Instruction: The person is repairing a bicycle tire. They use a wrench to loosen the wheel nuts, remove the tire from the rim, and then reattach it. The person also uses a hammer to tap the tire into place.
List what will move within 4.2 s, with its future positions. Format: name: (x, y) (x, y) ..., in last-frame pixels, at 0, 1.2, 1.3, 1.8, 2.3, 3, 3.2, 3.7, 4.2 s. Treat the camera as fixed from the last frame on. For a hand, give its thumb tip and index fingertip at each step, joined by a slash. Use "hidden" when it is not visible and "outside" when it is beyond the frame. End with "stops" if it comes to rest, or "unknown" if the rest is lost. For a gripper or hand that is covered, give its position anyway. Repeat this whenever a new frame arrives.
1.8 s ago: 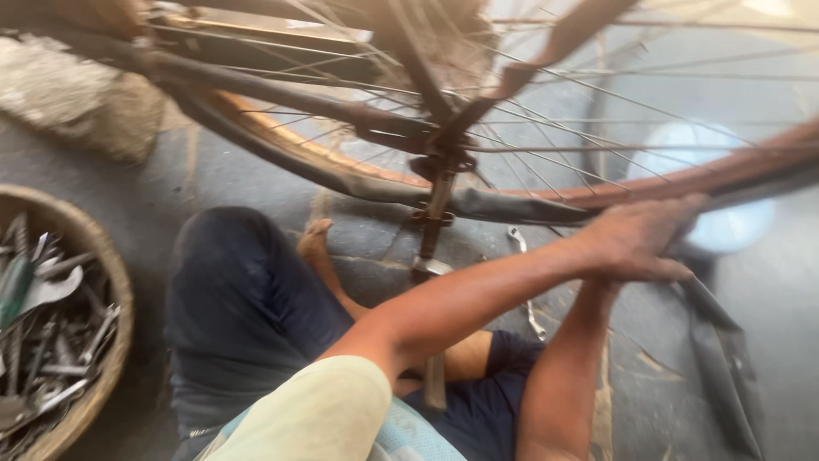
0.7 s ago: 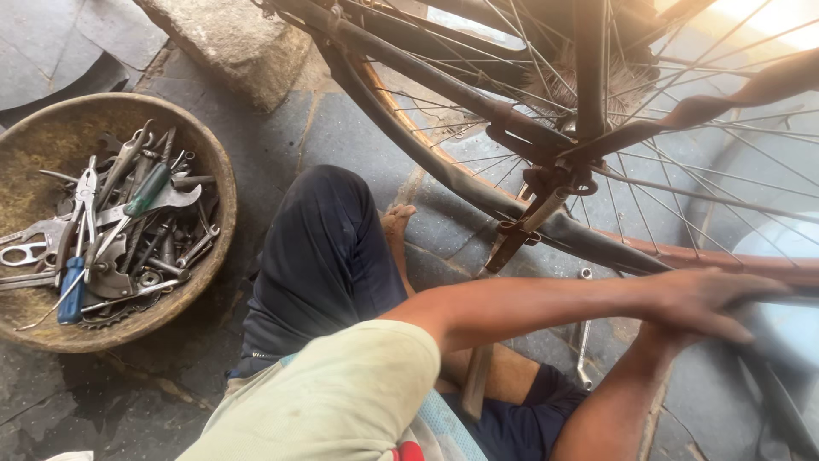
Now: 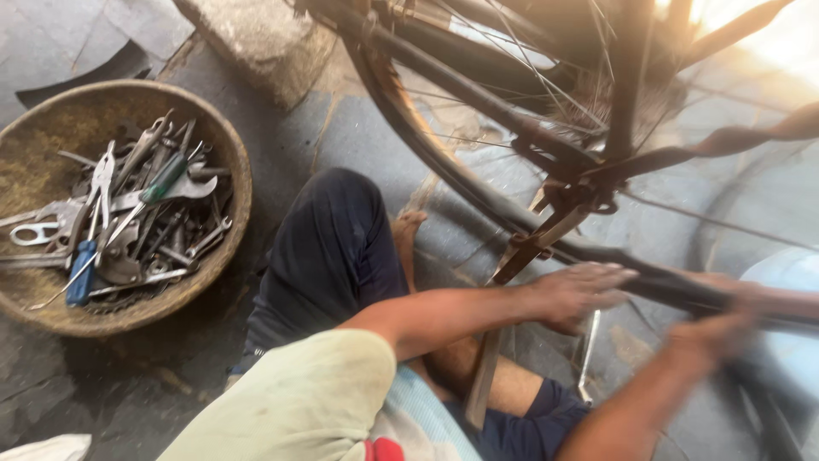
rusty spoked bicycle wheel with tire: (614, 134) (543, 147) (549, 147) (563, 147) (595, 154) (557, 151) (562, 146) (549, 142) (561, 137)
gray-black rubber inner tube: (614, 269) (563, 234) (567, 237) (584, 261) (577, 249) (532, 243) (542, 246) stops
left hand: (580, 323)/(630, 291) (630, 306)/(646, 282) (632, 307)/(652, 281) (738, 369)/(783, 304) (679, 330)/(695, 308) (583, 304)/(598, 279) (592, 309)/(614, 285) (590, 304)/(615, 287) (608, 311)/(625, 292)
right hand: (697, 271)/(682, 257) (724, 278)/(753, 280) (720, 281)/(746, 281) (710, 360)/(712, 313) (661, 291)/(677, 288) (649, 289)/(664, 285) (645, 289)/(660, 283) (639, 295)/(654, 284) (650, 295)/(667, 292)

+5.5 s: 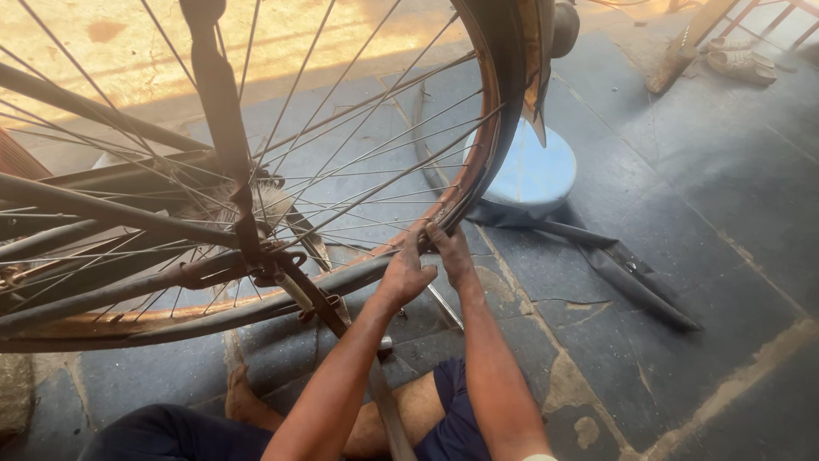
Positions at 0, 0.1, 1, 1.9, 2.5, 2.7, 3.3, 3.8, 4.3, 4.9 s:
rusty spoked bicycle wheel with tire: (266, 211) (273, 214) (284, 209) (272, 215) (287, 222) (288, 221) (270, 221) (269, 224) (263, 225) (272, 221)
gray-black rubber inner tube: (352, 277) (357, 280) (372, 273) (352, 260) (360, 266) (361, 268) (357, 279) (361, 284) (400, 262) (409, 270)
left hand: (430, 269)/(421, 226) (433, 265)/(427, 226) (408, 320)/(404, 291) (422, 287)/(391, 235) (456, 257)/(431, 213) (452, 252)/(437, 217) (456, 252)/(438, 223) (456, 275)/(442, 236) (431, 303)/(406, 273) (402, 302)/(393, 285)
right hand: (432, 226)/(430, 221) (444, 228)/(435, 220) (409, 240)/(410, 235) (441, 172)/(467, 154) (457, 245)/(435, 221) (456, 245)/(435, 224) (468, 254)/(450, 229) (420, 247)/(427, 231) (455, 192)/(472, 178) (446, 228)/(456, 210)

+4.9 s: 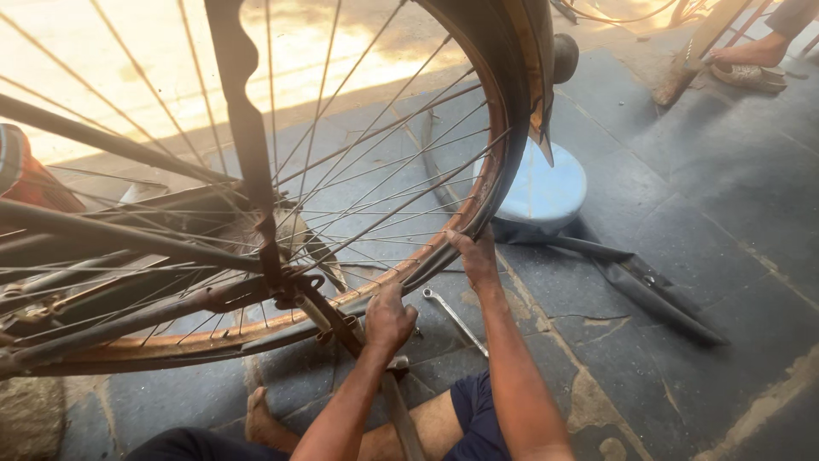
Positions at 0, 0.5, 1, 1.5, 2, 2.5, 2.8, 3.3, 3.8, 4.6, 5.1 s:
rusty spoked bicycle wheel with tire: (284, 230) (288, 229) (290, 228) (292, 228) (286, 233) (281, 231) (286, 225) (296, 233) (309, 232) (291, 234) (292, 242)
gray-black rubber inner tube: (416, 275) (425, 271) (385, 293) (370, 295) (364, 303) (402, 280) (421, 243) (417, 241) (422, 238) (407, 257) (412, 256)
left hand: (410, 306)/(401, 290) (420, 307)/(425, 273) (452, 293)/(436, 270) (458, 285)/(462, 241) (454, 286)/(456, 248) (409, 315)/(397, 296) (416, 299)/(397, 275) (412, 277)/(400, 270) (403, 286)/(396, 259) (388, 294)/(379, 277) (391, 290)/(388, 286)
right hand: (451, 232)/(460, 215) (453, 238)/(456, 225) (449, 240)/(447, 227) (451, 229)/(452, 221) (447, 231)/(450, 225) (430, 234)/(439, 223) (456, 191)/(473, 179) (441, 201)/(466, 185) (443, 205)/(466, 174) (421, 234)/(431, 220) (436, 226)/(459, 203)

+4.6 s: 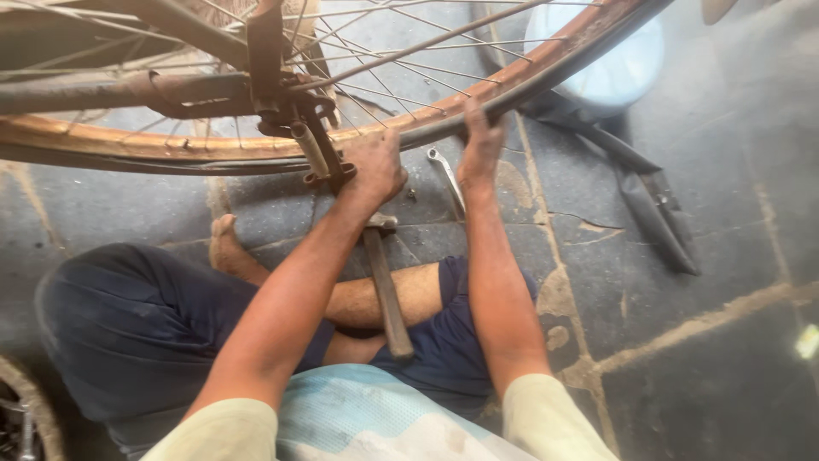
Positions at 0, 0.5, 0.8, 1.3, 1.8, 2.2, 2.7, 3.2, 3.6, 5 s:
rusty spoked bicycle wheel with tire: (294, 45) (293, 59) (287, 64) (292, 48) (315, 15) (286, 29) (277, 39) stops
gray-black rubber inner tube: (435, 131) (440, 131) (449, 128) (463, 123) (458, 119) (478, 122) (491, 116) (498, 112) (509, 113) (508, 110)
left hand: (398, 167)/(391, 143) (400, 163)/(397, 157) (412, 176)/(419, 138) (437, 170)/(448, 126) (431, 156)/(422, 137) (440, 169)/(439, 140) (470, 162)/(472, 123) (471, 166)/(480, 111) (484, 169)/(484, 116) (487, 137)/(475, 93)
right hand: (465, 106)/(480, 92) (488, 103)/(526, 81) (488, 101)/(525, 79) (484, 103)/(521, 81) (480, 94)/(497, 81) (520, 94)/(541, 71) (519, 100)/(537, 70) (540, 72)/(561, 56) (542, 77)/(553, 52) (548, 72)/(547, 60)

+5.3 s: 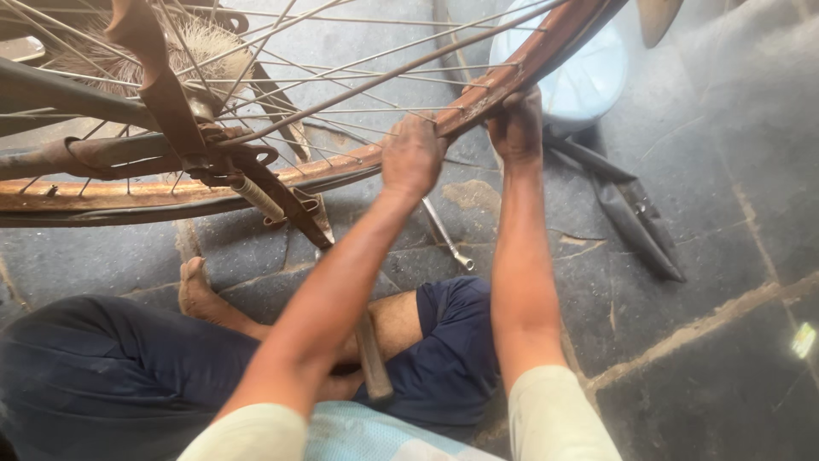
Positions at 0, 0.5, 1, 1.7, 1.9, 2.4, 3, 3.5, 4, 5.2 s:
gray-black rubber inner tube: (358, 177) (344, 185) (329, 183) (321, 194) (321, 186) (315, 174) (319, 185) (324, 182) hidden hidden
left hand: (446, 137)/(429, 126) (421, 180)/(416, 148) (417, 155)/(402, 136) (400, 181)/(390, 155) (405, 178)/(396, 153) (395, 192)/(372, 158) (381, 191)/(389, 162) (406, 179)/(402, 153) (434, 152)/(412, 135) (398, 180)/(399, 170)
right hand: (510, 95)/(489, 74) (528, 80)/(500, 71) (535, 71)/(507, 56) (588, 52)/(557, 26) (587, 44)/(546, 14) (574, 60)/(539, 38) (569, 65)/(528, 46) (562, 75)/(540, 42) (561, 69)/(509, 56) (577, 66)/(544, 33)

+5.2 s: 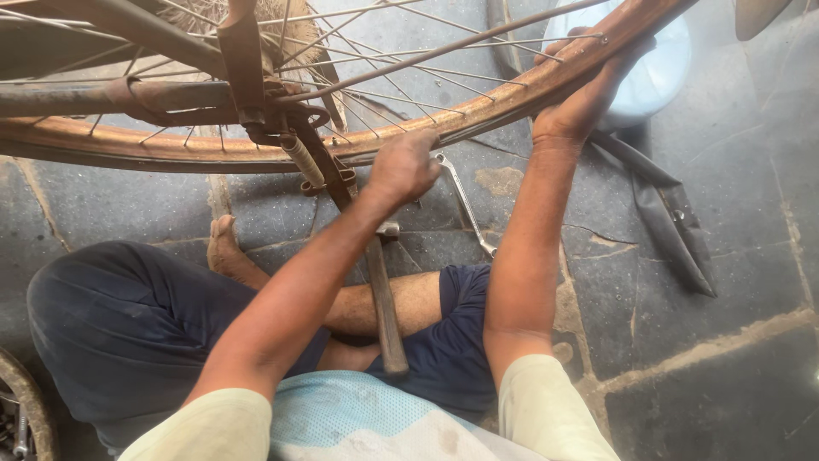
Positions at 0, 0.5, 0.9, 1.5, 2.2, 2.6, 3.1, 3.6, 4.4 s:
rusty spoked bicycle wheel with tire: (269, 51) (270, 43) (246, 58) (288, 58) (255, 64) (257, 48) (284, 56) (294, 38) (290, 73)
left hand: (431, 162)/(433, 152) (440, 145)/(428, 116) (441, 134)/(422, 125) (424, 168)/(424, 142) (442, 153)/(423, 137) (433, 149)/(424, 134) (523, 152)/(520, 108) (483, 168)/(503, 133) (443, 171)/(434, 135)
right hand: (639, 60)/(606, 24) (585, 94)/(555, 61) (577, 80)/(533, 58) (664, 40)/(630, 11) (614, 81)/(576, 34) (541, 121)/(518, 94) (612, 98)/(573, 78) (585, 133)/(551, 102) (533, 129)/(514, 109)

